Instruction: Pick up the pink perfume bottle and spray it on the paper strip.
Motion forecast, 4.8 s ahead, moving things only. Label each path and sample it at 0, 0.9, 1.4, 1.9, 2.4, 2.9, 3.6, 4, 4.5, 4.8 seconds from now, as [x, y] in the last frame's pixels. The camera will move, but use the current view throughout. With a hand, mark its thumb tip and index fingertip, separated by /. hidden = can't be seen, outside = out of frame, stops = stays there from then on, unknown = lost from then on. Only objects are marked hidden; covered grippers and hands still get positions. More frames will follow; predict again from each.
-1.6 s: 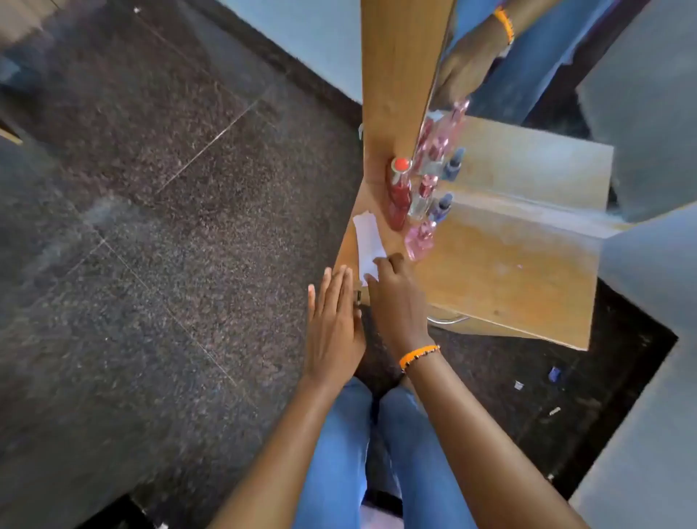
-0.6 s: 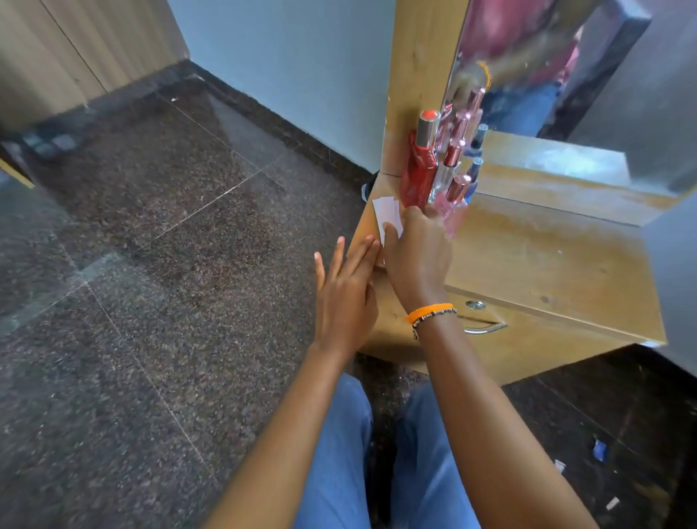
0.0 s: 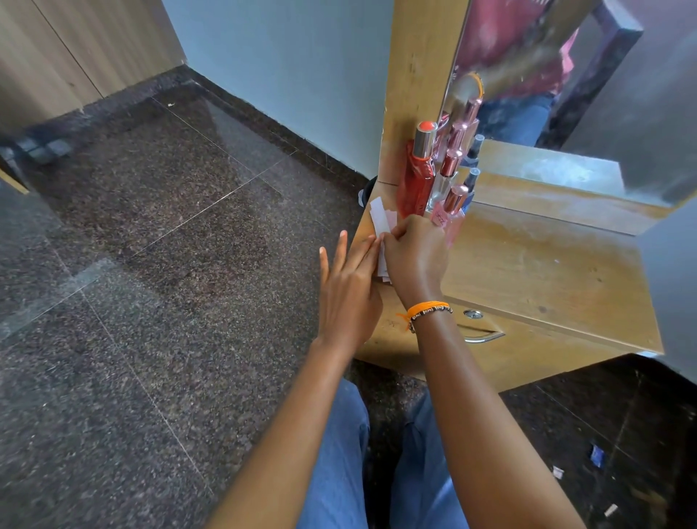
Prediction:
pink perfume bottle: [449, 218] [449, 218] [449, 218] [443, 225] [459, 265] [467, 266] [466, 272] [487, 285] [520, 307] [542, 319]
metallic pink cap: [455, 199] [455, 199] [455, 199] [452, 198] [465, 225] [489, 237] [542, 282] [542, 282] [542, 282] hidden
white paper strip: [381, 231] [429, 246] [476, 273] [481, 276] [487, 278] [487, 278] [487, 278] [481, 275] [476, 272] [481, 273]
left hand: [359, 279]/[377, 232] [411, 247]/[421, 240] [440, 275]/[453, 273] [411, 245]/[425, 235] [467, 244]/[467, 239] [501, 273]/[474, 254] [497, 276]/[483, 238] [512, 272]/[506, 246] [474, 257]/[468, 241] [479, 261]/[465, 232]
right hand: [391, 229]/[394, 232] [438, 256]/[433, 275] [475, 278]/[487, 277] [440, 230]/[455, 221] [492, 259]/[482, 232] [489, 226]/[487, 223] [521, 287]/[540, 233] [477, 305]/[518, 249] [504, 317]/[544, 251] [522, 304]/[538, 257]

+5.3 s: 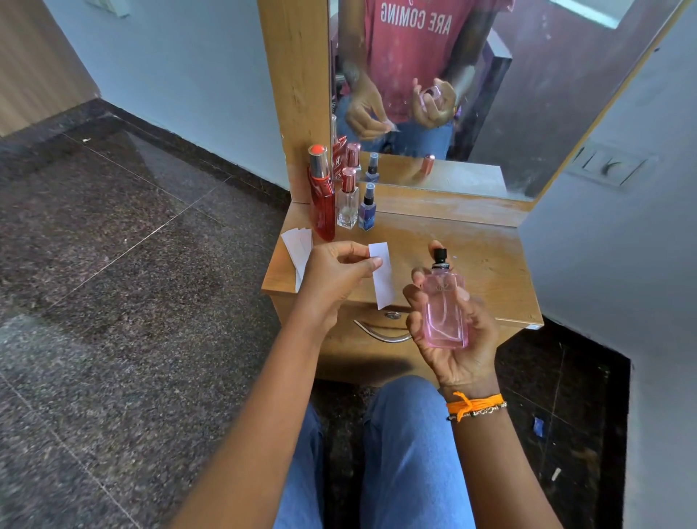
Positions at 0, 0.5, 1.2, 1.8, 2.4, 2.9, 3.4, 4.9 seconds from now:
pink perfume bottle: [443, 307] [444, 314] [412, 299] [416, 298] [442, 305] [447, 306] [466, 316] [405, 306]
white paper strip: [381, 275] [382, 283] [382, 305] [382, 307] [400, 269] [403, 260] [395, 264] [395, 264]
left hand: [381, 258]/[377, 253] [379, 263]/[377, 256] [385, 287]/[380, 277] [383, 290]/[381, 280] [394, 261]/[392, 249] [402, 245]/[398, 220] [432, 276]/[431, 265] [401, 298]/[407, 273]
right hand: [442, 289]/[419, 249] [444, 284]/[409, 258] [388, 310]/[388, 262] [395, 306]/[394, 261] [422, 309]/[428, 260] [426, 310]/[435, 263] [441, 319]/[467, 272] [416, 281]/[423, 251]

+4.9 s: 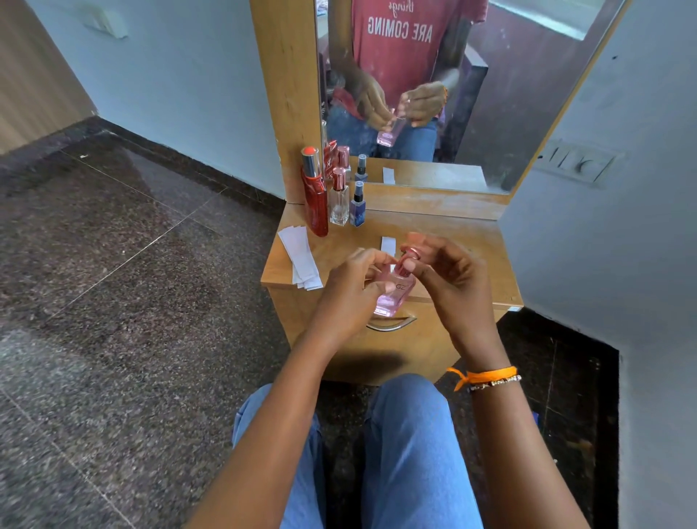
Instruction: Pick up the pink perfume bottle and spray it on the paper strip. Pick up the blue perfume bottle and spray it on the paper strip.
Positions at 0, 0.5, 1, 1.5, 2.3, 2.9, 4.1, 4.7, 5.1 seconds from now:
pink perfume bottle: [393, 289] [392, 271] [388, 219] [379, 220] stops
metallic pink cap: [407, 260] [403, 245] [398, 200] stops
small blue perfume bottle: [357, 209] [357, 209] [357, 209] [357, 209] [357, 209] [357, 209] hidden [354, 218] [345, 244]
white paper strip: hidden hidden hidden hidden [287, 252] [290, 233] [325, 252] stops
left hand: [390, 283]/[394, 260] [390, 266]/[392, 242] [377, 284]/[386, 271] [331, 276]/[336, 256] [301, 273]/[262, 234] [307, 267]/[271, 232] [327, 253]/[343, 245] [324, 246]/[339, 241] [358, 249]/[346, 223]
right hand: [402, 264]/[406, 235] [394, 282]/[396, 254] [399, 232]/[397, 211] [381, 244]/[379, 238] [303, 255]/[291, 245] [317, 246]/[323, 229] [362, 197]/[350, 182] [359, 184]/[352, 180] [348, 232]/[353, 218]

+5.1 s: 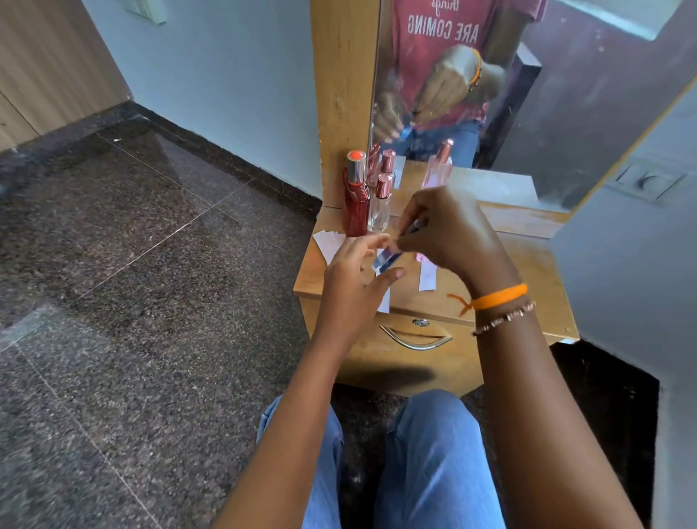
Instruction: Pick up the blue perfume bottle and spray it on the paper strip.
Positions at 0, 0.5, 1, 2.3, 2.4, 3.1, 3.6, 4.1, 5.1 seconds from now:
small blue perfume bottle: [387, 257] [398, 285] [400, 324] [427, 285] [425, 285] [443, 288] [455, 307] [468, 301] [455, 300]
small clear cap: hidden [414, 263] [421, 292] hidden hidden hidden hidden hidden hidden
white paper strip: [384, 297] [384, 297] [384, 297] [390, 284] [391, 281] [400, 289] [406, 300] [440, 338] [444, 342]
left hand: [403, 266]/[391, 237] [408, 278]/[422, 281] [411, 294]/[429, 322] [377, 261]/[387, 245] [384, 265]/[386, 237] [398, 272]/[392, 252] [402, 275]/[403, 264] [435, 298]/[434, 281] [440, 304]/[439, 285]
right hand: [393, 247]/[401, 232] [406, 268]/[405, 269] [421, 285]/[409, 286] [416, 306]/[431, 270] [413, 306]/[432, 264] [437, 299]/[445, 251] [457, 303]/[439, 268] [455, 304]/[450, 255] [437, 302]/[437, 257]

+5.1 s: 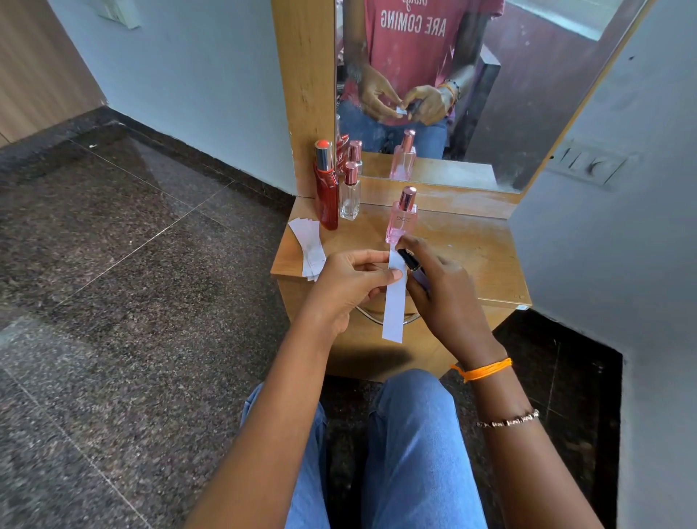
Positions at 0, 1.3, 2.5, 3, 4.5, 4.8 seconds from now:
small blue perfume bottle: [418, 273] [429, 273] [474, 273] [472, 280] [422, 301] [426, 305]
white paper strip: [395, 294] [379, 302] [420, 264] stops
left hand: [402, 274]/[400, 257] [384, 278]/[373, 265] [419, 261]/[416, 249] [420, 274]/[419, 250] [409, 261]/[416, 258] [417, 265]/[403, 255]
right hand: [401, 274]/[398, 233] [396, 277]/[427, 240] [441, 267]/[476, 244] [438, 272]/[475, 250] [396, 298]/[428, 257] [400, 297]/[412, 264]

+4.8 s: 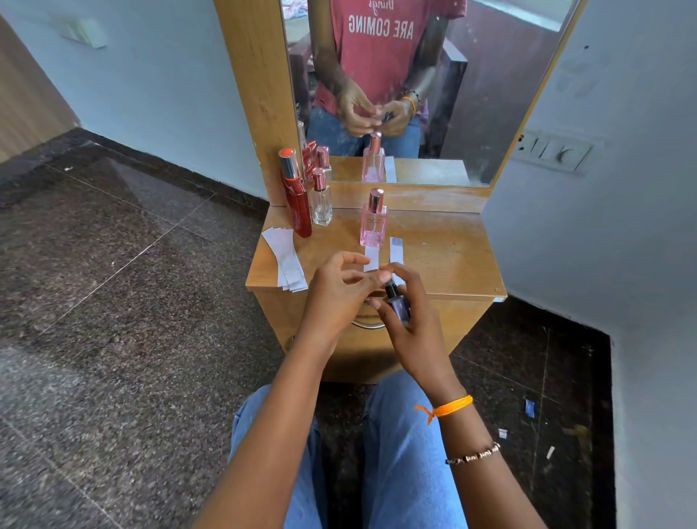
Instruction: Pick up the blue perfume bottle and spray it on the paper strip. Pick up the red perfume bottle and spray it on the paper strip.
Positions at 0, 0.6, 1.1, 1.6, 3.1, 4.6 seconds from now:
small blue perfume bottle: [399, 305] [423, 263] [401, 226] [389, 224] stops
small clear cap: [389, 282] [436, 237] [410, 206] [399, 205] stops
large red perfume bottle: [296, 202] [296, 202] [296, 202] [296, 202] [296, 202] [314, 234]
white paper strip: hidden hidden hidden hidden [309, 246] [315, 285]
left hand: [387, 267]/[373, 257] [368, 278]/[386, 278] [367, 283]/[381, 264] [325, 273]/[328, 246] [304, 266]/[250, 235] [320, 248]/[299, 206]
right hand: [373, 299]/[381, 265] [420, 269]/[433, 240] [403, 236]/[404, 220] [389, 231]/[392, 223] [313, 251]/[312, 240] [319, 227]/[325, 221]

